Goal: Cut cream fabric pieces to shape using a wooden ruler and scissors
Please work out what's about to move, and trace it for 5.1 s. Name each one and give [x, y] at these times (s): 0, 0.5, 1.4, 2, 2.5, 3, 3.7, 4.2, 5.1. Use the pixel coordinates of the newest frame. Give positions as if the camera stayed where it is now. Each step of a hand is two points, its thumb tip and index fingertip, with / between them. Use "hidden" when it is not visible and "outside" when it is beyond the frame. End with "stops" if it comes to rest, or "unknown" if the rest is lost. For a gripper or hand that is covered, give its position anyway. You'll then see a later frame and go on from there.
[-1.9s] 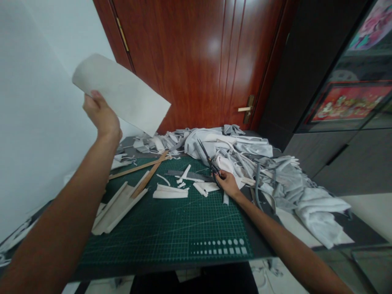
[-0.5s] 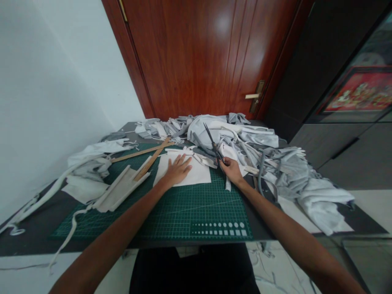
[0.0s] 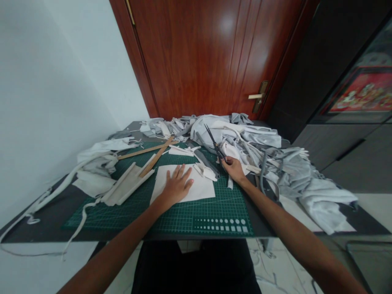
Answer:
black tailor's scissors: [218, 149] [201, 163] [206, 156] [208, 154] [223, 151] [228, 151] [206, 165] stops
wooden ruler: [156, 157] [156, 157] [156, 157] [152, 147] [164, 164] [194, 190] [195, 194] [192, 196] [184, 200]
small cream fabric scrap: [206, 171] [199, 175] hidden hidden hidden hidden hidden hidden hidden
left hand: [191, 180]/[191, 169] [189, 184]/[186, 172] [147, 171]/[140, 166] [147, 153]/[137, 159] [136, 179]/[134, 181] [172, 196]/[179, 190] [172, 200]/[179, 196] [159, 206]/[164, 195] [154, 208]/[160, 201]
right hand: [219, 159]/[222, 165] [204, 175]/[207, 186] [212, 167]/[217, 168] [213, 165]/[217, 168] [221, 157]/[219, 167] [224, 153]/[224, 165] [214, 171]/[220, 166] [210, 179]/[208, 173] [212, 200]/[210, 196]

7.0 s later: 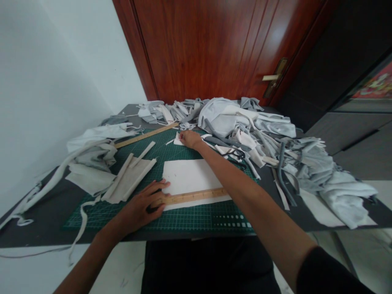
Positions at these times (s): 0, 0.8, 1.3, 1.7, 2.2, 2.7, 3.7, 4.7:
wooden ruler: [196, 195] [194, 196] [204, 193] [204, 193] [201, 194] [202, 194] [201, 194] [205, 194]
small pink tailor's chalk: hidden [174, 137] [206, 158] [201, 198] hidden hidden [204, 200] hidden
left hand: [162, 206]/[169, 198] [162, 206]/[169, 199] [188, 189]/[195, 186] [194, 192]/[196, 194] [194, 191]/[194, 196] [194, 193]/[196, 195] [195, 193]/[196, 196] [175, 192]/[185, 183]
right hand: [181, 140]/[181, 139] [176, 142]/[175, 142] [207, 159]/[207, 155] [202, 199]/[201, 199] [198, 200]/[198, 202] [213, 198]/[212, 200] [203, 202]/[203, 202] [173, 204]/[173, 210]

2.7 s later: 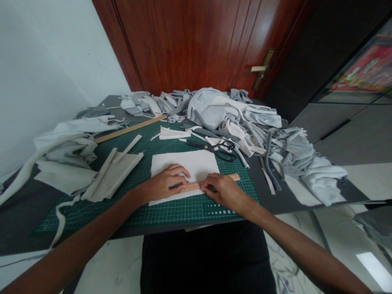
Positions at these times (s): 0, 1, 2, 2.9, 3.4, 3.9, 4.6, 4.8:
small pink tailor's chalk: hidden [195, 191] hidden hidden [195, 190] [205, 188] [191, 191] hidden
left hand: [185, 186]/[187, 188] [186, 185]/[187, 189] [165, 187]/[175, 177] [169, 190]/[172, 189] [167, 185]/[173, 190] stops
right hand: [204, 190]/[203, 191] [193, 193]/[193, 194] [163, 198]/[163, 204] [163, 197]/[163, 203] [198, 191]/[197, 194] [209, 189]/[208, 192] [194, 193]/[191, 194] [191, 198]/[189, 191]

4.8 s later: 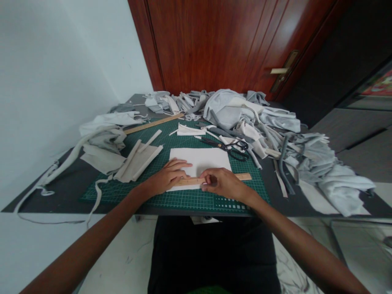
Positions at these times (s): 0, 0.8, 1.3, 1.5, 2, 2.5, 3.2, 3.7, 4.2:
left hand: [183, 176]/[187, 181] [205, 184]/[207, 183] [205, 181]/[207, 182] [205, 181]/[207, 183] [202, 183]/[206, 182] [202, 183]/[204, 183] [201, 183]/[204, 183] [189, 184]/[191, 186] [166, 186]/[167, 186]
right hand: [204, 188]/[201, 182] [206, 178]/[204, 179] stops

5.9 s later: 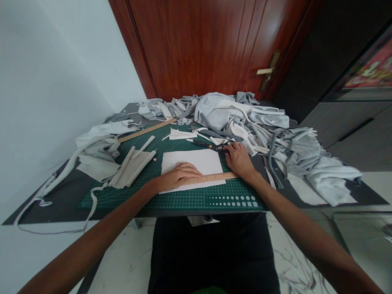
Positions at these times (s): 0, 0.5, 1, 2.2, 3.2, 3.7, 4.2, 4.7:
black tailor's scissors: [216, 147] [215, 147] [214, 147] [270, 169] [260, 169] [259, 173] stops
left hand: [193, 178]/[203, 179] [193, 178]/[204, 179] [193, 179]/[203, 181] [193, 179]/[204, 179] [193, 179]/[205, 180] [192, 178]/[203, 180] [219, 184]/[222, 181] [225, 185]/[222, 186]
right hand: [224, 153]/[221, 151] [222, 152]/[222, 150] [224, 152]/[227, 144] [285, 175]/[300, 174] [268, 170]/[286, 174] [270, 176]/[284, 179] stops

